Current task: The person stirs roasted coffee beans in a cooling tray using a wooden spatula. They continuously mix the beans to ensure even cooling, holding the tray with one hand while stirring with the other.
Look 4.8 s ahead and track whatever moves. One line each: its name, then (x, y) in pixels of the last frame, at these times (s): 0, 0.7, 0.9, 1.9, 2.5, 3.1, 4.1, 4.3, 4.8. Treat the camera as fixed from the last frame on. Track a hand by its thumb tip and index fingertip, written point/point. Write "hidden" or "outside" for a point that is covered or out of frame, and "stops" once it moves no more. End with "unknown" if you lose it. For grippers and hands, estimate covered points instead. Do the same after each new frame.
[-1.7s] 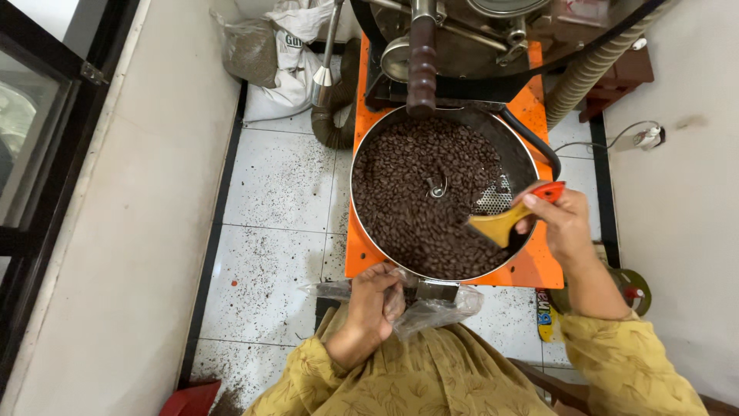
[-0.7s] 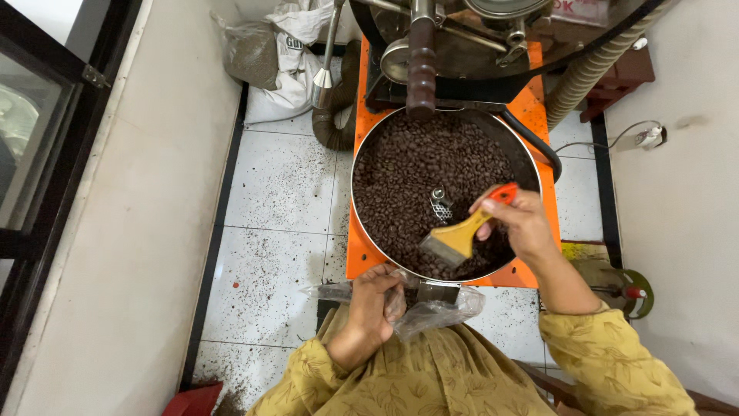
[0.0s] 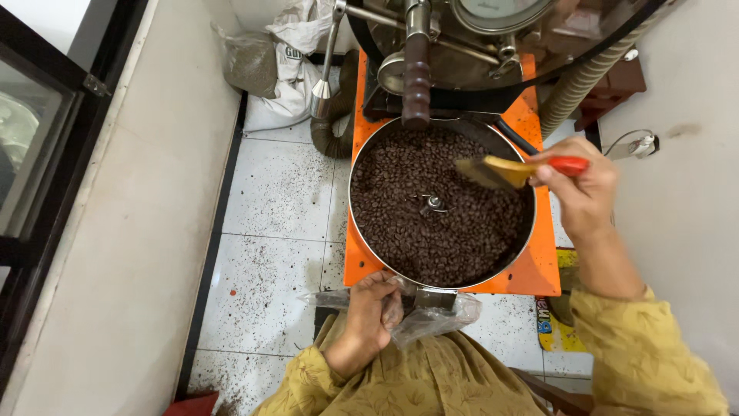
yellow brush with red handle tip: (520, 171) (503, 223) (487, 233) (471, 246) (504, 225) (493, 232) (498, 233) (473, 238) (478, 233)
right hand: (536, 167)/(531, 162) (518, 202)/(511, 209) (503, 212)/(494, 221) (486, 230)/(478, 230) (518, 211)/(512, 214) (520, 209)/(511, 211) (511, 214)/(506, 222) (484, 218)/(479, 229) (486, 205)/(482, 215)

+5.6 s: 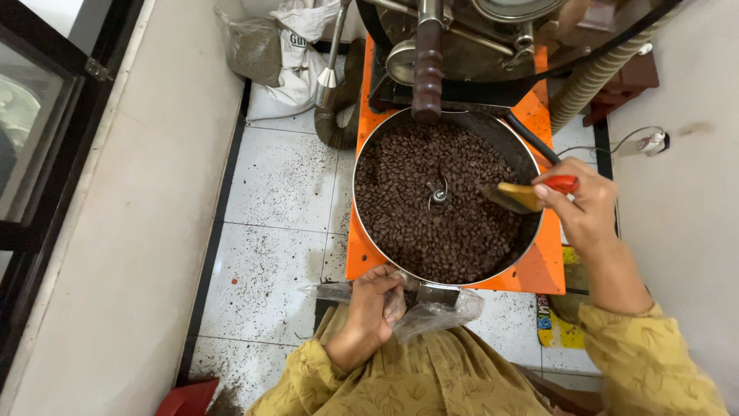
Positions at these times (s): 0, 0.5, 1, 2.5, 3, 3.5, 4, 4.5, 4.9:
yellow brush with red handle tip: (529, 193) (495, 233) (514, 198) (499, 228) (521, 172) (517, 223) (498, 227) (493, 237) (509, 205)
right hand: (536, 184)/(534, 197) (516, 211)/(507, 216) (546, 189)/(533, 187) (518, 210)/(509, 211) (539, 170)/(534, 168) (526, 207)/(520, 213) (523, 206)/(514, 212) (522, 217)/(510, 219) (543, 194)/(528, 192)

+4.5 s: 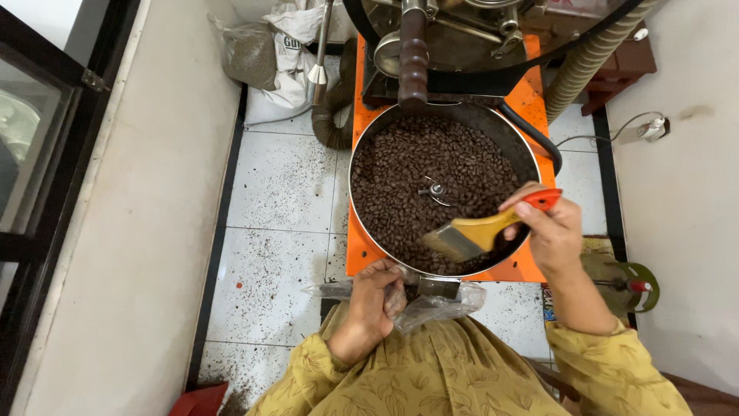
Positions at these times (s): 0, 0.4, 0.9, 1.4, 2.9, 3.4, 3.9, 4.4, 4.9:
yellow brush with red handle tip: (491, 225) (505, 192) (516, 190) (475, 223) (503, 163) (491, 220) (479, 225) (476, 230) (502, 154)
right hand: (518, 205)/(506, 207) (537, 180)/(523, 178) (516, 183)/(517, 179) (488, 204)/(479, 209) (511, 160)/(514, 159) (507, 194)/(503, 207) (495, 200)/(488, 211) (491, 209)/(485, 217) (505, 159)/(511, 156)

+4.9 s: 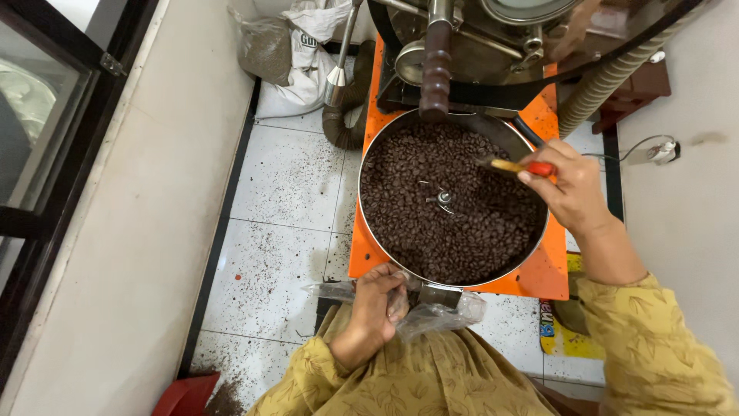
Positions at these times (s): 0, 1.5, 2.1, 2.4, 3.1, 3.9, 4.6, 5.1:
yellow brush with red handle tip: (515, 168) (491, 231) (476, 174) (505, 174) (485, 232) (507, 203) (515, 208) (482, 229)
right hand: (518, 173)/(523, 170) (515, 213)/(507, 213) (494, 178)/(488, 178) (505, 177)/(512, 174) (495, 214)/(487, 222) (541, 195)/(526, 186) (523, 191)/(520, 196) (497, 214)/(486, 217)

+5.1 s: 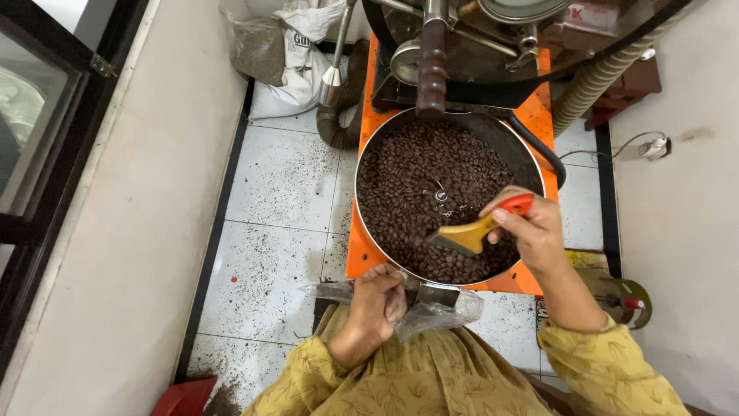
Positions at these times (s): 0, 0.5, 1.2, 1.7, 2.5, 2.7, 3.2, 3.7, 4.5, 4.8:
yellow brush with red handle tip: (479, 228) (474, 229) (479, 158) (508, 217) (479, 223) (487, 223) (493, 224) (473, 198) (512, 225) (483, 233)
right hand: (494, 212)/(483, 216) (497, 210)/(484, 212) (488, 167)/(488, 156) (518, 198)/(515, 205) (496, 202)/(489, 205) (511, 200)/(502, 202) (517, 205)/(506, 205) (498, 191)/(486, 188) (526, 206)/(520, 212) (495, 214)/(487, 219)

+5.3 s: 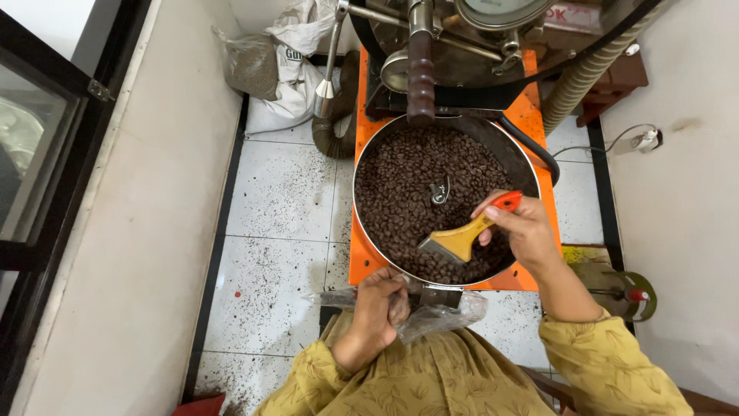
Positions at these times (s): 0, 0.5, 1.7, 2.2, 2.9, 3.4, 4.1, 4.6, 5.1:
yellow brush with red handle tip: (469, 231) (454, 234) (466, 231) (475, 225) (466, 218) (468, 176) (476, 235) (474, 233) (469, 238)
right hand: (486, 212)/(477, 216) (470, 217)/(461, 219) (472, 209)/(469, 212) (490, 195)/(483, 201) (485, 198)/(476, 200) (467, 181)/(481, 181) (485, 223)/(479, 222) (487, 215)/(479, 216) (483, 222)/(472, 226)

